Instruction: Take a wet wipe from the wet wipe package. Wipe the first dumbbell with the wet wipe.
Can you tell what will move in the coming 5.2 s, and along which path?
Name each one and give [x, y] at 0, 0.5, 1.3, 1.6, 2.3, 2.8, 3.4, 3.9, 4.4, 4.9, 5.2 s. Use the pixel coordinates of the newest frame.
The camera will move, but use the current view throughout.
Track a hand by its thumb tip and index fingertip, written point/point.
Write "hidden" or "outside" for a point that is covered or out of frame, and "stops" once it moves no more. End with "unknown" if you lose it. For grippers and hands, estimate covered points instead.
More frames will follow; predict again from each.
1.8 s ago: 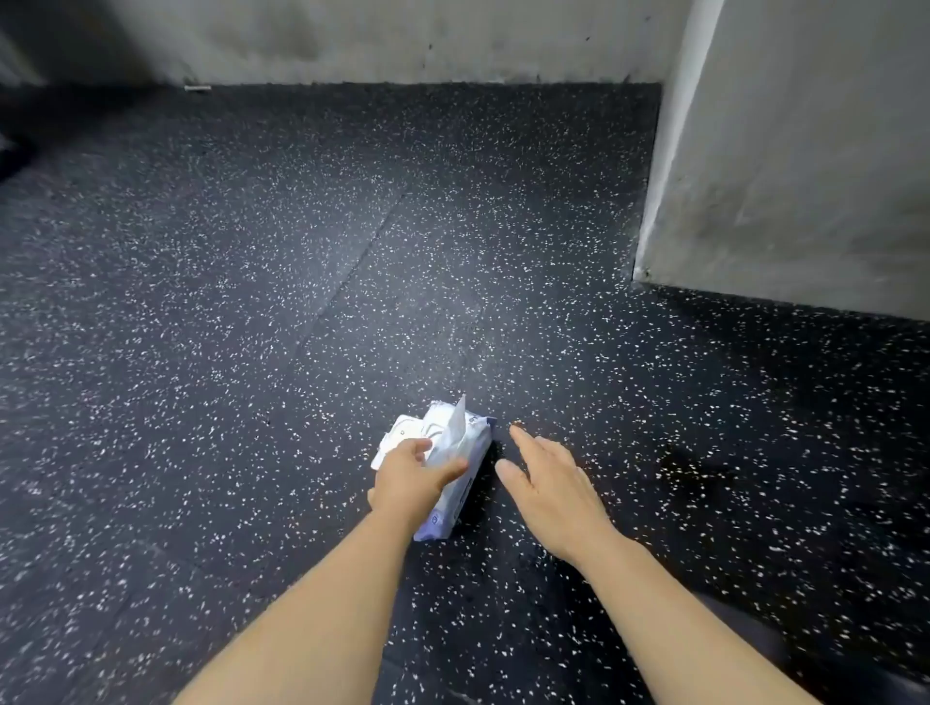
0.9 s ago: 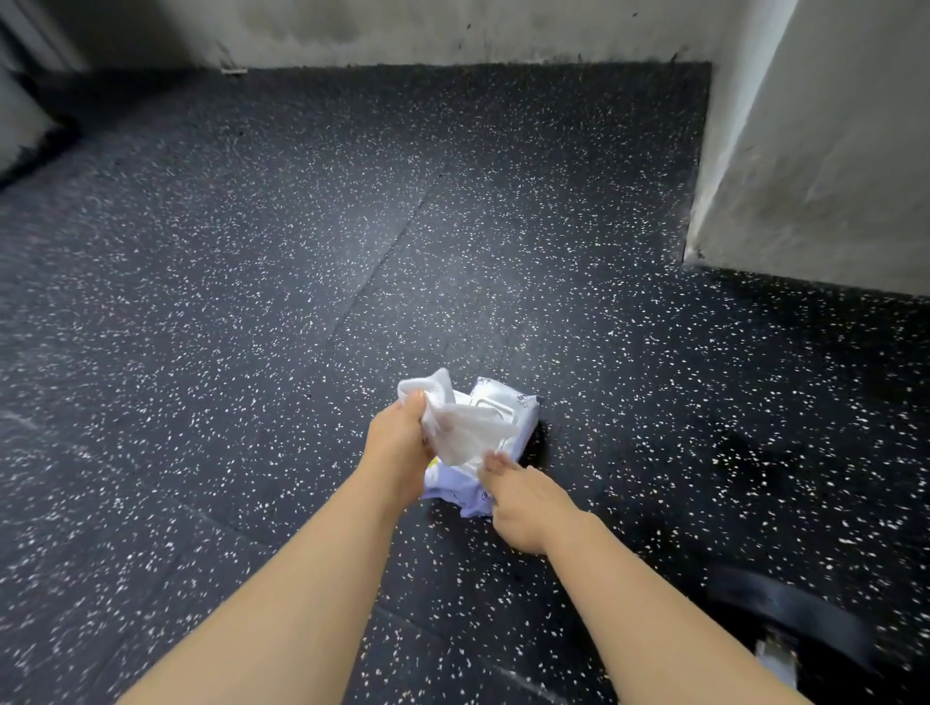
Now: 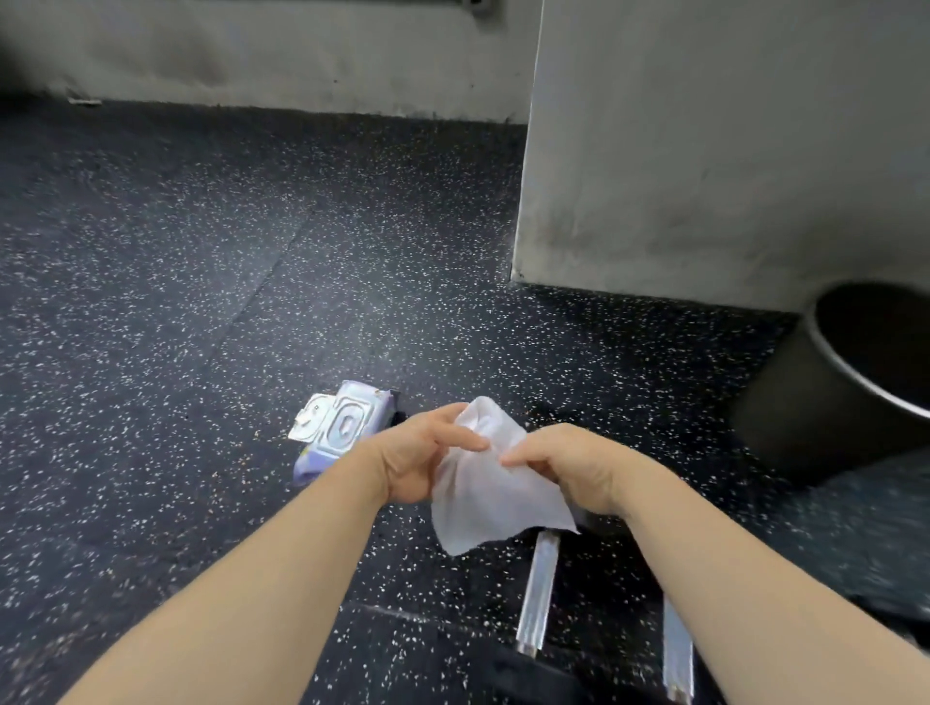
white wet wipe: [491, 487] [609, 494] [632, 513] [632, 521] [638, 557] [592, 595] [506, 553] [465, 569] [474, 524] [500, 538] [486, 522]
small black dumbbell with chrome handle: [539, 590] [539, 590] [539, 590] [539, 590] [539, 590] [539, 582] [470, 559] stops
left hand: [494, 452]/[512, 422] [540, 480]/[543, 455] [584, 472]/[586, 486] [603, 485]/[598, 498] [531, 558]/[530, 543] [540, 634]/[528, 619] [456, 597]/[462, 603] [464, 603]/[472, 595] [464, 602]/[474, 586] [448, 617]/[480, 595] [446, 612]/[474, 587]
right hand: [499, 464]/[503, 469] [638, 481]/[650, 451] [665, 480]/[658, 496] [649, 505]/[687, 535] [653, 552]/[633, 534] [615, 589]/[582, 568] [521, 553]/[502, 531] [474, 574]/[459, 567] [487, 531]/[477, 526] [509, 538]/[499, 535] [486, 507]/[485, 524]

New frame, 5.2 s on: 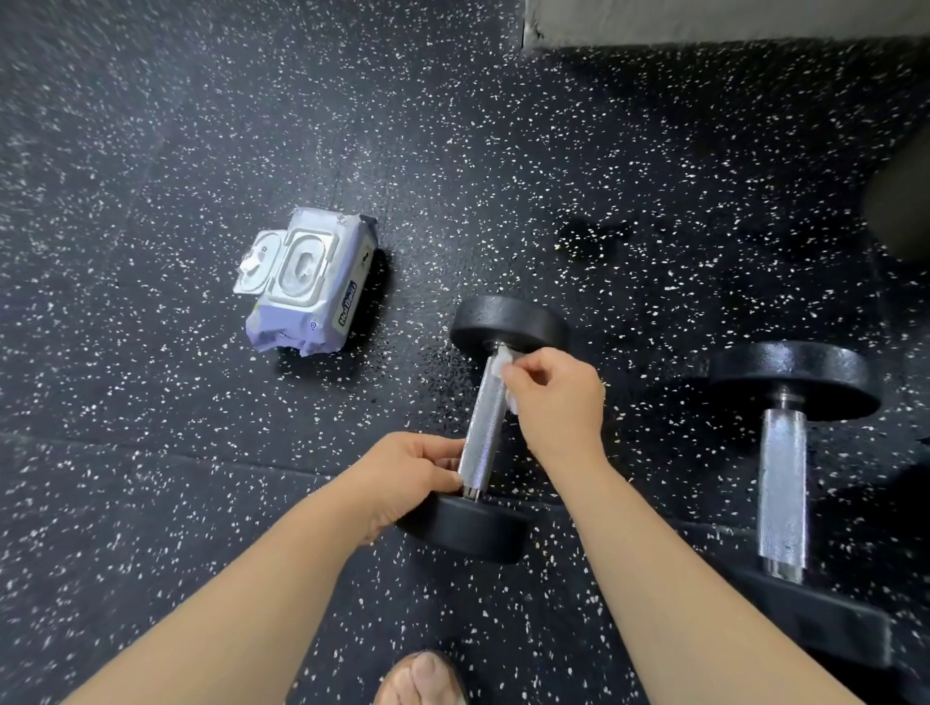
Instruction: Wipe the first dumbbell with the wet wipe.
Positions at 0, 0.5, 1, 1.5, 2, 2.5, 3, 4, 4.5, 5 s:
white wet wipe: [506, 372] [507, 393] [504, 445] [492, 479] [505, 430] [510, 396] [487, 411] [534, 484] [521, 484] [526, 462]
small black dumbbell with chrome handle: [484, 420] [487, 422] [491, 421] [494, 422] [494, 421] [489, 421] [468, 411] [540, 436] [519, 431] [520, 431]
left hand: [459, 486]/[493, 453] [458, 488]/[491, 458] [460, 488]/[496, 461] [470, 486]/[500, 461] [466, 489]/[496, 458] [471, 489]/[469, 444] [482, 426]/[465, 431] [504, 455]/[490, 460] [495, 451]/[473, 458] [488, 444]/[478, 453]
right hand: [504, 353]/[504, 374] [516, 372]/[507, 390] [516, 439]/[514, 440] [514, 480]/[510, 496] [506, 446]/[491, 429] [501, 397]/[497, 384] [482, 404]/[469, 393] [536, 468]/[538, 469] [513, 489]/[506, 488] [526, 475]/[494, 457]

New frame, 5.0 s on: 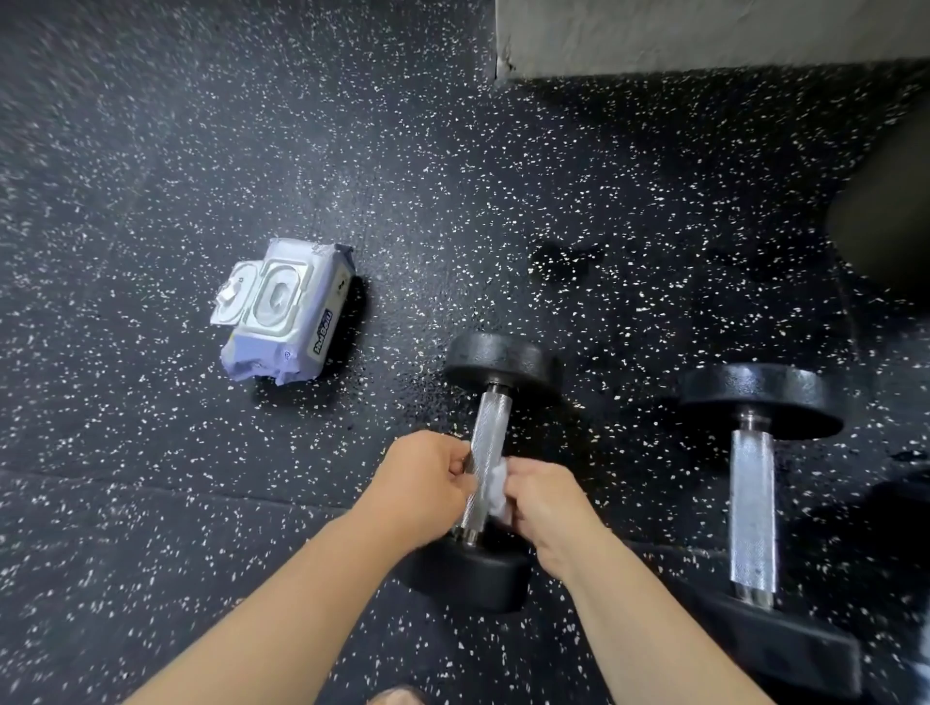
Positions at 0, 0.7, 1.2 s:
white wet wipe: [498, 488] [466, 485] [526, 448]
small black dumbbell with chrome handle: [484, 461] [436, 449] [509, 484]
left hand: [460, 471]/[450, 481] [453, 427]/[421, 438] [514, 460]/[510, 482]
right hand: [499, 502]/[467, 484] [469, 493]/[442, 489] [528, 443]/[510, 428]

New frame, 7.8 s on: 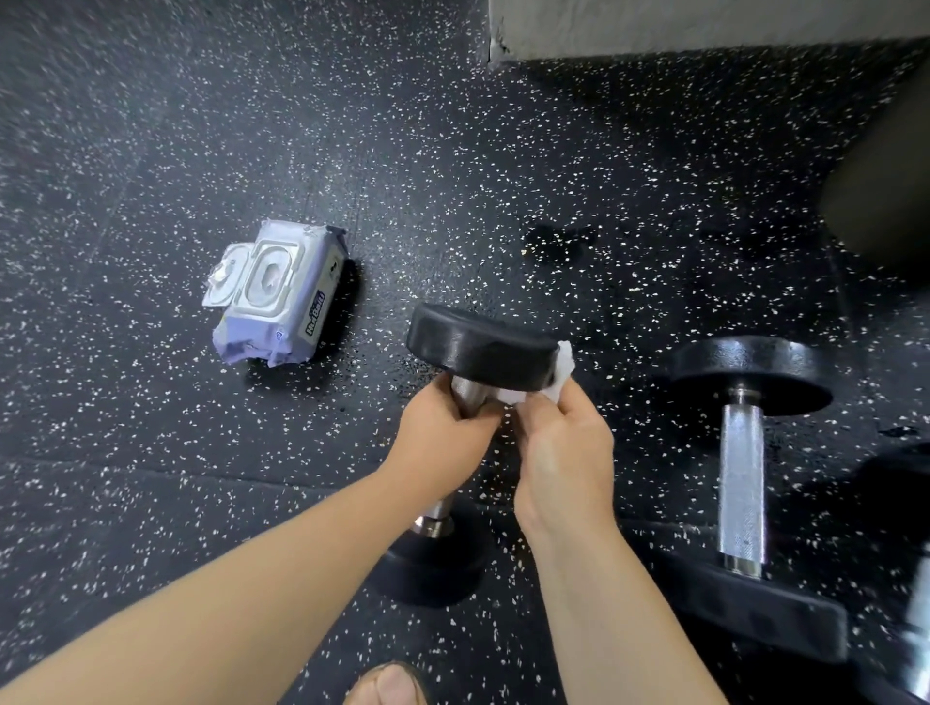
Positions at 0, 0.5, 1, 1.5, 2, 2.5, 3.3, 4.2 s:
white wet wipe: hidden hidden [512, 318] [554, 336] [502, 325] [477, 308] [557, 343] [545, 339]
small black dumbbell with chrome handle: [453, 448] [469, 444] [460, 445] [453, 441] [436, 445] [435, 445] [469, 453] [479, 441]
left hand: [495, 403]/[488, 401] [506, 415]/[505, 421] [497, 418]/[491, 422] [491, 404]/[483, 413] [475, 409]/[460, 417] [480, 387]/[471, 413] [525, 405]/[505, 418] [525, 412]/[511, 415]

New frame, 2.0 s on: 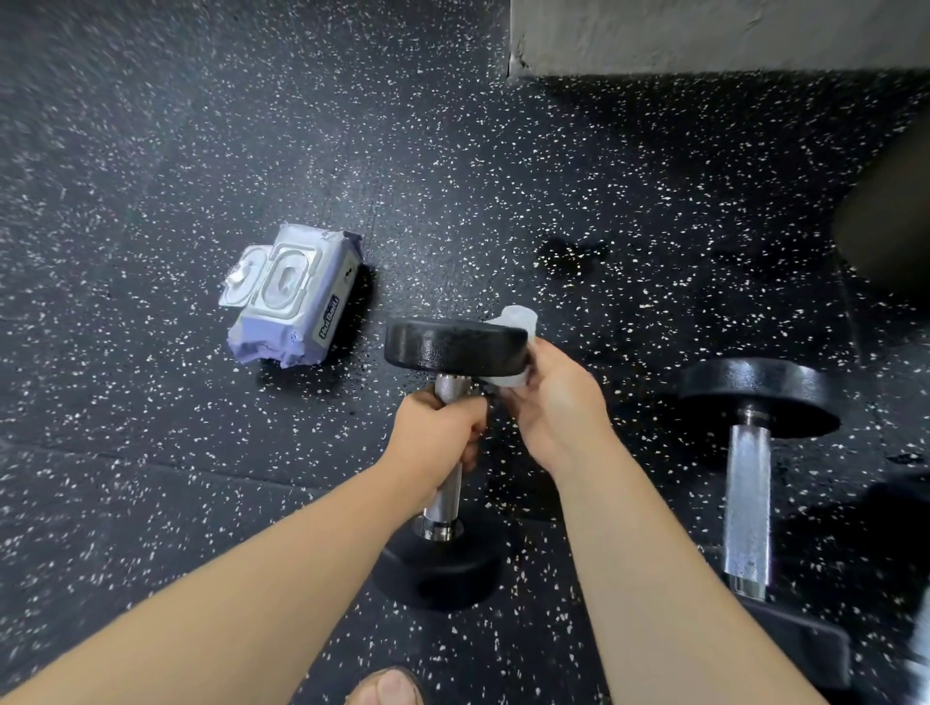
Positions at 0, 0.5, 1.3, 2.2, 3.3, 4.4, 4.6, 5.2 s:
white wet wipe: [514, 337] [493, 320] [570, 358] [558, 354] [498, 373] [466, 369] [508, 332] [570, 376]
small black dumbbell with chrome handle: [446, 454] [444, 453] [478, 462] [487, 451] [514, 480] [496, 489] [491, 483] [467, 470]
left hand: [485, 419]/[471, 427] [490, 398]/[482, 423] [535, 418]/[514, 430] [533, 424]/[520, 426] [558, 463]/[547, 466] [532, 451]/[512, 462] [526, 454]/[506, 463] [507, 426]/[497, 434]
right hand: [521, 345]/[495, 337] [506, 373]/[514, 318] [566, 371]/[541, 345] [608, 411]/[578, 351] [521, 335]/[487, 355] [463, 331]/[471, 358] [517, 332]/[525, 358] [562, 393]/[540, 394]

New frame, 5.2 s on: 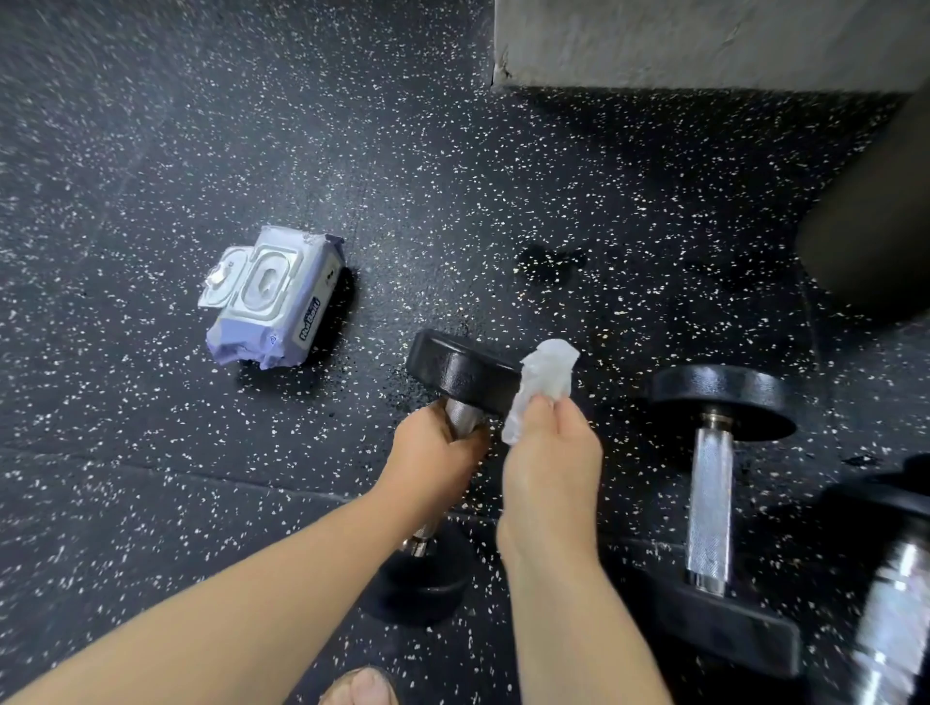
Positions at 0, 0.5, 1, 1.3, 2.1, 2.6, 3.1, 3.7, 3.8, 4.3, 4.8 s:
white wet wipe: [542, 381] [541, 361] [525, 339] [525, 358] [484, 348] [507, 359] [515, 392] [575, 404] [538, 393] [525, 364] [448, 336]
small black dumbbell with chrome handle: [443, 471] [440, 469] [439, 469] [438, 475] [448, 479] [453, 480] [463, 487] [455, 480] [452, 481] stops
left hand: [483, 428]/[473, 436] [477, 426]/[465, 438] [471, 433]/[457, 440] [472, 435]/[454, 446] [483, 445]/[464, 454] [488, 451]/[474, 456] [504, 465]/[485, 470] [495, 452]/[478, 457] [490, 451]/[476, 459] [483, 445]/[465, 452] [489, 450]/[465, 461]
right hand: [535, 397]/[512, 398] [525, 392]/[513, 389] [517, 349]/[501, 344] [547, 359]/[528, 334] [473, 354]/[451, 349] [494, 350]/[484, 356] [501, 364]/[490, 361] [554, 385]/[548, 394] [515, 369]/[509, 373] [533, 363]/[520, 366] [438, 329]/[432, 325]

